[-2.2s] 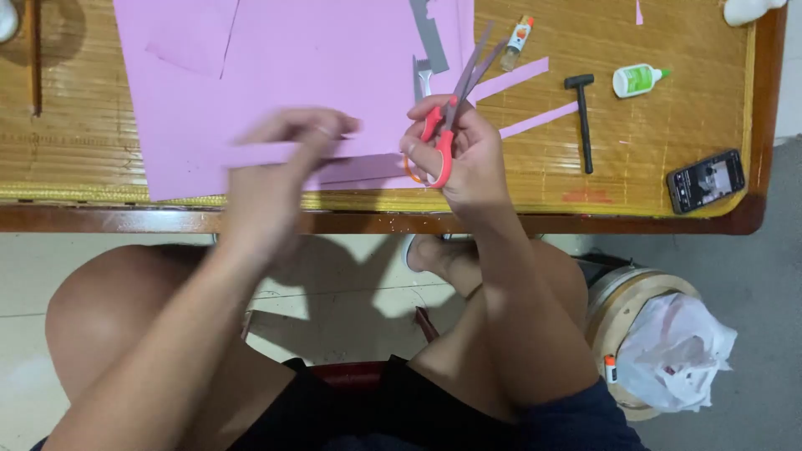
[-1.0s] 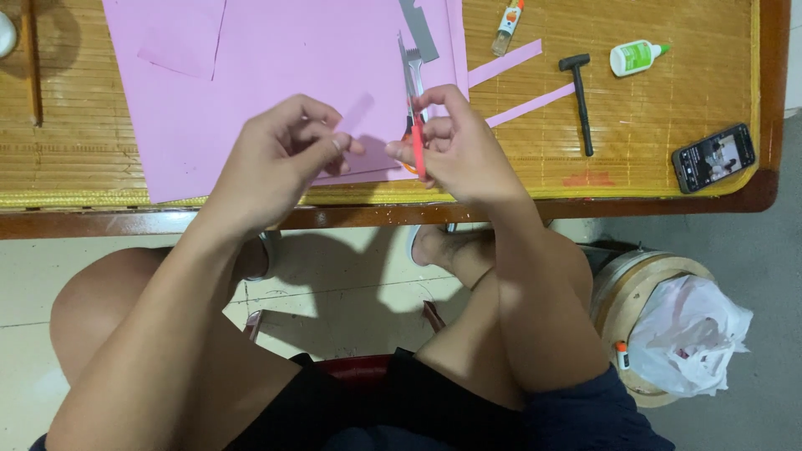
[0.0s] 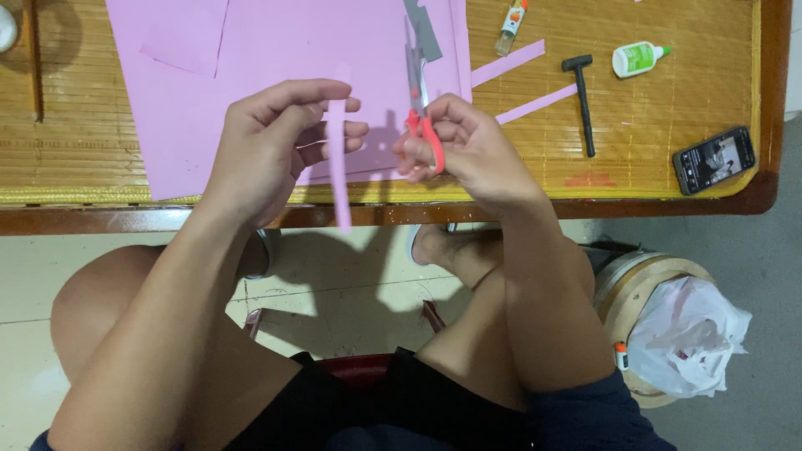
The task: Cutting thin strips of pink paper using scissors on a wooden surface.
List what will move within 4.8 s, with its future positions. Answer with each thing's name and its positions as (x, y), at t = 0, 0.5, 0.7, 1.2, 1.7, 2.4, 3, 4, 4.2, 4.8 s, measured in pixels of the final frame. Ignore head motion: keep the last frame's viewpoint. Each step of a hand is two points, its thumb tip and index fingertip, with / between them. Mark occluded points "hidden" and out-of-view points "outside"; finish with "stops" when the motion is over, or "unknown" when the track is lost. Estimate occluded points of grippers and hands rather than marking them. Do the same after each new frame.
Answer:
red-handled scissors: (417, 106) (427, 97) (407, 111) (364, 148) (355, 170) (359, 166) stops
long pink paper strip: (338, 157) (280, 42) (274, 37) (261, 19) (256, 17) (259, 28) stops
left hand: (319, 114)/(347, 95) (309, 78)/(318, 89) (300, 79)/(308, 67) (287, 78)/(284, 67) (284, 84)/(279, 84) stops
right hand: (403, 148)/(417, 138) (417, 134)/(431, 120) (394, 150)/(392, 114) (357, 194)/(337, 163) (343, 205)/(336, 198) (342, 199)/(344, 192) (342, 192)/(345, 192) (350, 193)/(348, 190) (361, 195)/(350, 195) (351, 192)/(353, 193)

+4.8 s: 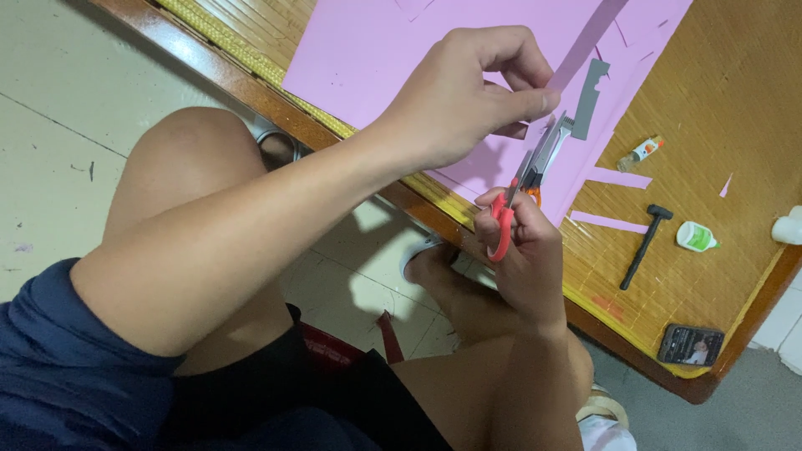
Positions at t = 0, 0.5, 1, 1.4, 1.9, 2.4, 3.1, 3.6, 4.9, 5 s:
red-handled scissors: (511, 193) (483, 257) (417, 327) (418, 327) (420, 326) (425, 317) stops
long pink paper strip: (585, 44) (541, 135) (468, 230) (472, 219) stops
left hand: (557, 97)/(545, 100) (522, 183)/(501, 180) (445, 281)/(432, 276) (451, 267)/(438, 262) (453, 260)/(440, 260) stops
right hand: (484, 209)/(478, 209) (456, 280)/(456, 265) (392, 353)/(389, 341) (389, 350)/(384, 343) (394, 355)/(388, 334) (396, 343)/(392, 326) (403, 339)/(397, 329) stops

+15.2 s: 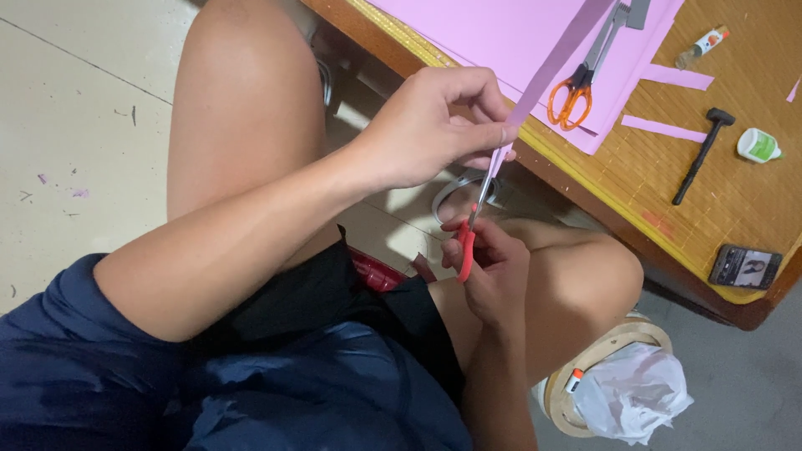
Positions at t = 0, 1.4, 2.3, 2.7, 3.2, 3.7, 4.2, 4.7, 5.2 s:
red-handled scissors: (474, 214) (472, 215) (465, 214) (474, 202) (483, 199) stops
long pink paper strip: (544, 78) (537, 78) (445, 58) (453, 83) (461, 102) (462, 101) (462, 102) (461, 102) (453, 88)
left hand: (517, 132)/(500, 136) (515, 133)/(502, 133) (510, 93)/(506, 87) (516, 105)/(498, 105) (517, 121)/(498, 123) (519, 124)/(503, 124) (519, 125)/(502, 125) (518, 122)/(503, 123) (513, 107)/(495, 112)
right hand: (446, 241)/(447, 233) (446, 239)/(446, 233) (435, 242)/(435, 229) (445, 224)/(443, 213) (455, 219)/(451, 209) stops

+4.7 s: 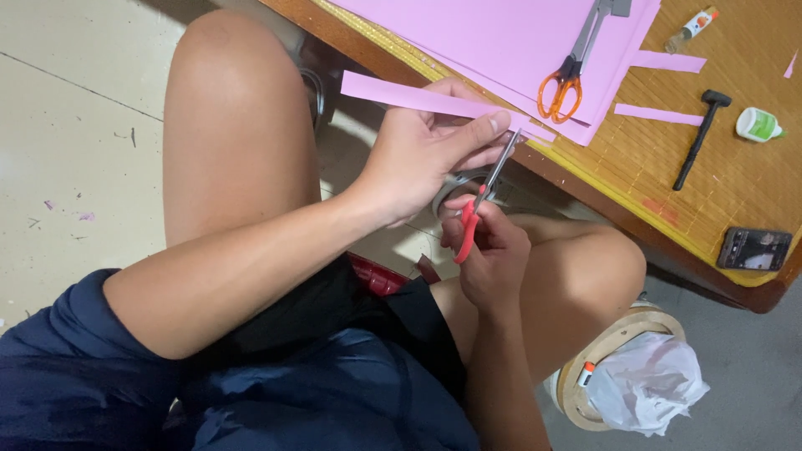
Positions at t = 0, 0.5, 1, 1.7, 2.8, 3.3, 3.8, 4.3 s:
red-handled scissors: (480, 198) (481, 199) (590, 219) (594, 211) (590, 199) (542, 182) (482, 202) (491, 195)
long pink paper strip: (444, 104) (433, 91) (454, 118) (460, 143) (461, 143) (451, 116) (449, 107) (455, 120)
left hand: (501, 121)/(487, 123) (494, 106)/(478, 112) (510, 148)/(496, 149) (514, 174)/(506, 164) (514, 169)/(509, 165) (507, 141)/(498, 133) (504, 128)/(493, 124) (508, 146)/(494, 142)
right hand: (452, 219)/(449, 212) (450, 219)/(448, 210) (531, 190)/(546, 189) (527, 182)/(552, 181) (524, 185)/(548, 178) (491, 191)/(505, 176) (450, 230)/(448, 211) (460, 216)/(456, 208)

